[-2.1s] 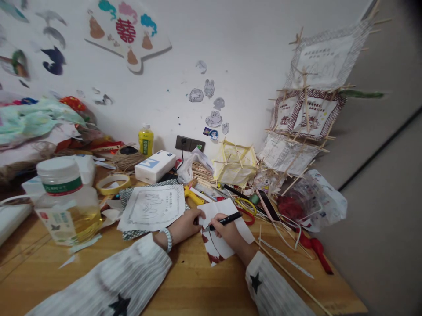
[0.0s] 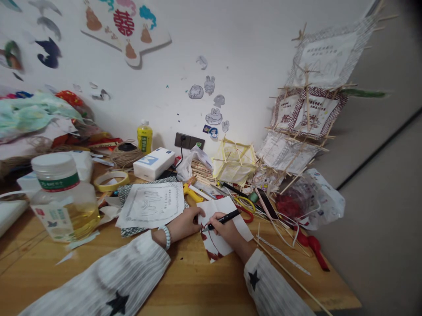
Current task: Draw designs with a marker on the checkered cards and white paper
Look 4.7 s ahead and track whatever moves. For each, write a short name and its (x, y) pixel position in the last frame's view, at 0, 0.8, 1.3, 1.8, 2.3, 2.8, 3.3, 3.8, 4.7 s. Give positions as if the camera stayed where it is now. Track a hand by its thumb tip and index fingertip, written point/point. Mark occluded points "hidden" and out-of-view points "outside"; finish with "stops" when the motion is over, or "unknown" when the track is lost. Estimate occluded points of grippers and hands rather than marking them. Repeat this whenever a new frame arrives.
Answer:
right hand: (210, 219)/(212, 226) (211, 218)/(212, 226) (211, 218)/(213, 226) (211, 218)/(212, 225) (213, 217)/(214, 225) (214, 217)/(214, 225) (217, 217)/(215, 217) (210, 222)/(215, 225) (209, 223)/(213, 226)

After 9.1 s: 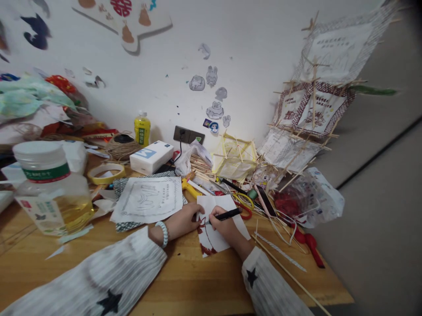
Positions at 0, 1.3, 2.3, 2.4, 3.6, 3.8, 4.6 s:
right hand: (210, 217)/(213, 220) (218, 208)/(215, 217) (213, 211)/(212, 218) stops

